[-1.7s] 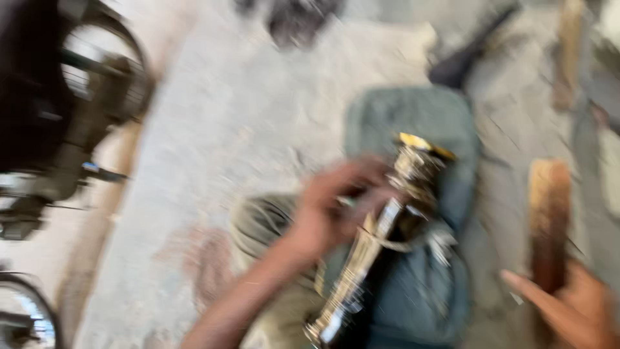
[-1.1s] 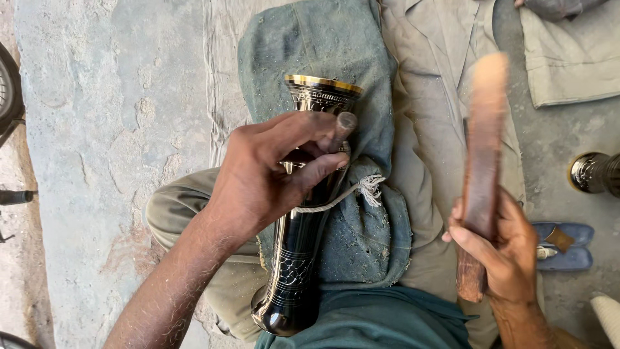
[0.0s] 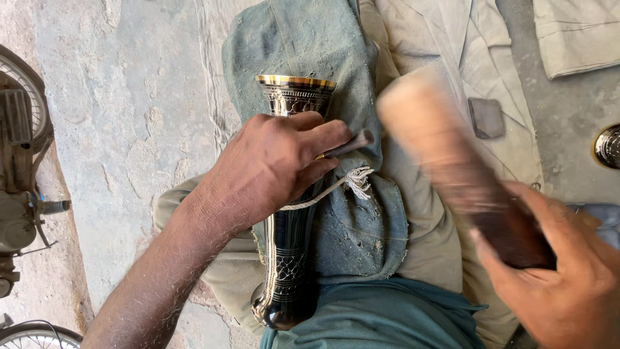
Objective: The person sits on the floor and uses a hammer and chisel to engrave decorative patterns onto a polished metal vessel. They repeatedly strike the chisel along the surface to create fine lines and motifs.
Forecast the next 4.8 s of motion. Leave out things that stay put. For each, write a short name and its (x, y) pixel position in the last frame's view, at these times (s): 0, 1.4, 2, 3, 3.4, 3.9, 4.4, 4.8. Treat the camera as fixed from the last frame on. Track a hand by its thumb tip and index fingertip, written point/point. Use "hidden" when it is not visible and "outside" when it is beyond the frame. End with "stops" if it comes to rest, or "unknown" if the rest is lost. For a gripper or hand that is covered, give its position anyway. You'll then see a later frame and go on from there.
small metal chisel: (349, 145) (319, 139) (324, 137) (324, 132) (326, 129) (329, 119) (336, 114) (331, 113)
wooden mallet stick: (465, 179) (414, 123) (417, 110) (450, 103) (449, 93) (446, 58) (468, 34) (476, 19)
left hand: (340, 163)/(342, 139) (325, 159)/(325, 117) (329, 155)/(330, 111) (332, 153)/(328, 108) (332, 152)/(326, 107) (331, 154)/(325, 109) (338, 147)/(333, 107) (334, 147)/(321, 117)
right hand: (477, 238)/(518, 183) (474, 159)/(482, 120) (490, 152)/(486, 114) (526, 143)/(511, 99) (524, 135)/(501, 90) (513, 124)/(506, 68) (537, 112)/(518, 69) (546, 117)/(517, 66)

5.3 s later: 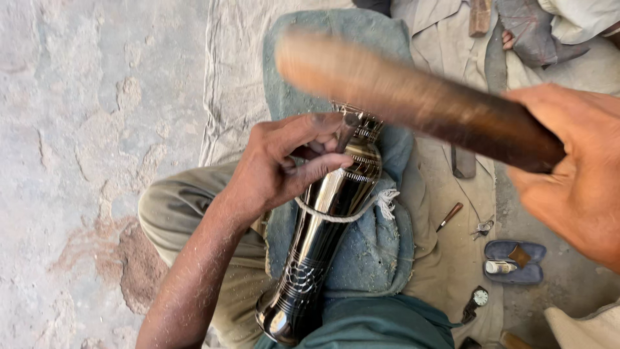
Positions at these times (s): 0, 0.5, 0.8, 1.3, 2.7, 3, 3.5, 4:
small metal chisel: (346, 134) (330, 135) (328, 142) (327, 134) (346, 133) (350, 123) (357, 117) (364, 112)
wooden mallet stick: (431, 105) (486, 65) (412, 115) (467, 67) (475, 100) (457, 62) outside (491, 55)
left hand: (347, 165)/(348, 117) (336, 163)/(333, 123) (334, 167)/(330, 123) (335, 164)/(331, 127) (353, 159)/(347, 123) (356, 156)/(353, 119) (364, 152)/(360, 111) (366, 146)/(365, 104)
right hand: (499, 152)/(496, 113) (490, 143)/(495, 104) (495, 154)/(488, 110) (479, 129)/(481, 78) (561, 113)/(531, 99) (515, 115)/(509, 76) (540, 106)/(532, 64) (565, 94)/(548, 60)

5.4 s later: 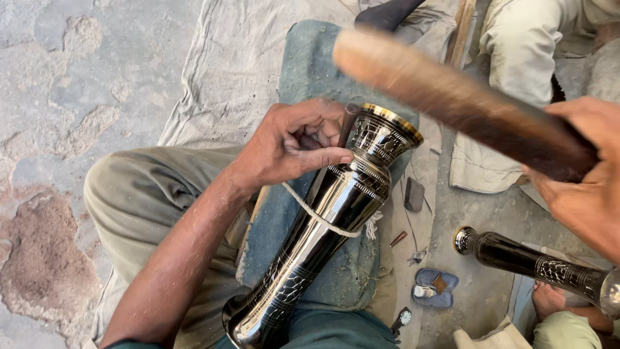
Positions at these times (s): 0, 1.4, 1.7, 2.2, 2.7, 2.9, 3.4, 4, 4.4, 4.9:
black and brass engraved vase: (325, 221) (325, 221) (325, 221) (325, 221) (325, 221) (320, 215) (297, 209) (321, 232) stops
small metal chisel: (347, 127) (368, 138) (367, 134) (370, 137) (289, 158) (260, 292) (199, 228) (372, 166) (361, 178) (356, 173)
wooden mallet stick: (470, 109) (497, 147) (496, 140) (543, 113) (472, 108) (459, 101) (308, 84) (462, 184) (422, 231) (401, 212)
left hand: (348, 158)/(354, 117) (362, 171)/(375, 128) (363, 169)/(374, 127) (363, 173)/(378, 125) (299, 193)/(293, 175) (275, 322)/(252, 315) (217, 233)/(206, 221) (361, 191)/(374, 162) (340, 183)/(355, 167) (343, 186)/(355, 163)
right hand: (527, 161)/(540, 135) (542, 177)/(543, 154) (538, 181)/(546, 160) (549, 186)/(554, 167) (471, 181)/(488, 156) (402, 140)/(407, 124) (318, 93)/(325, 74) (401, 232)/(426, 207) (359, 265)/(374, 259) (385, 245)/(399, 233)

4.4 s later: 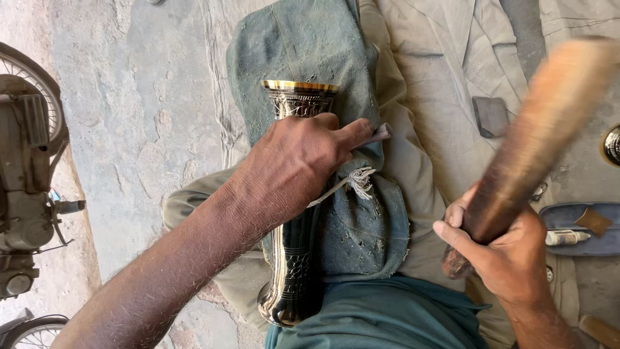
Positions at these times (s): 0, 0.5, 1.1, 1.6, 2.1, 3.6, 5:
small metal chisel: (373, 136) (356, 134) (353, 136) (357, 135) (349, 141) (352, 130) (344, 128)
wooden mallet stick: (518, 160) (471, 147) (448, 151) (511, 109) (427, 141) (489, 100) (463, 114)
left hand: (349, 151)/(364, 126) (347, 153)/(352, 125) (342, 155)/(348, 126) (343, 155)/(353, 121) (344, 157)/(353, 124) (344, 155)/(349, 117) (339, 152)/(345, 112)
right hand: (439, 224)/(456, 213) (463, 193)/(475, 174) (475, 196)/(477, 165) (450, 171)/(468, 140) (465, 187)/(465, 157) (485, 166)/(506, 128) (505, 159)/(508, 125)

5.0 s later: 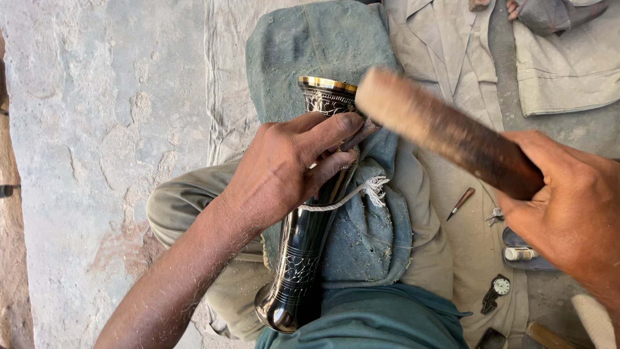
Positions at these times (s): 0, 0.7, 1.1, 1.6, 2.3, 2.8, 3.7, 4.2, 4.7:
black and brass engraved vase: (312, 211) (312, 211) (312, 211) (318, 194) (315, 209) stops
small metal chisel: (360, 136) (364, 132) (359, 132) (293, 283) (292, 175) (366, 128) (364, 135) (360, 135) (356, 131)
wooden mallet stick: (455, 138) (536, 104) (582, 100) (410, 49) (498, 149) (557, 121) (512, 97) (433, 108) (529, 58)
left hand: (352, 159)/(364, 120) (354, 160)/(365, 122) (352, 161)/(358, 124) (311, 299)/(300, 279) (311, 199)/(298, 170) (359, 158)/(369, 118) (354, 161)/(364, 126) (352, 162)/(358, 122) (352, 161)/(356, 122)
right hand: (488, 182)/(493, 152) (491, 165)/(504, 127) (512, 174)/(533, 148) (379, 103)/(393, 81) (379, 197)/(394, 186) (487, 198)/(499, 164) (498, 171)/(495, 127) (462, 154)/(471, 113) (478, 150)/(489, 115)

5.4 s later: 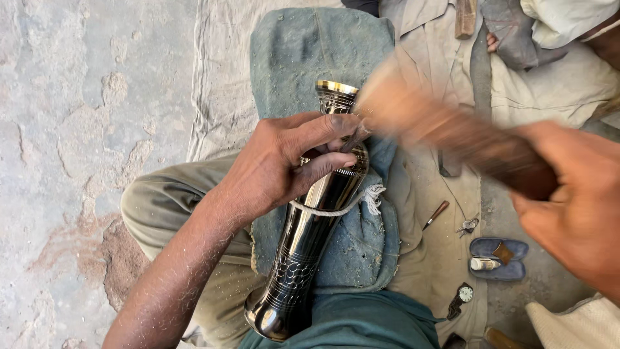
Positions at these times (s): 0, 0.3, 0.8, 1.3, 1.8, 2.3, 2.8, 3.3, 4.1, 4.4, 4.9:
black and brass engraved vase: (313, 211) (313, 211) (313, 211) (313, 211) (313, 211) (304, 183) (281, 170) (261, 133) (315, 145) stops
small metal chisel: (355, 137) (359, 130) (362, 129) (364, 130) (350, 133) (223, 254) (183, 231) (171, 186) (262, 200) (315, 206) (339, 212)
wooden mallet stick: (465, 138) (510, 92) (524, 87) (494, 104) (477, 112) (392, 216) (384, 225) (384, 225) (388, 204) (490, 221) (491, 181)
left hand: (353, 165)/(361, 124) (352, 160)/(360, 121) (354, 159)/(362, 117) (361, 159)/(366, 117) (348, 165)/(346, 125) (243, 259)/(233, 254) (186, 227)/(182, 230) (190, 180)/(183, 182) (285, 224)/(274, 210) (318, 244)/(314, 201) (337, 245)/(341, 205)
right hand: (503, 175)/(500, 142) (502, 167)/(516, 132) (511, 170)/(510, 131) (513, 155)/(526, 116) (515, 172)/(533, 147) (379, 251)/(378, 242) (285, 323)/(289, 303) (288, 290)/(292, 282) (387, 244)/(400, 195) (445, 257)/(474, 205) (439, 243)/(452, 224)

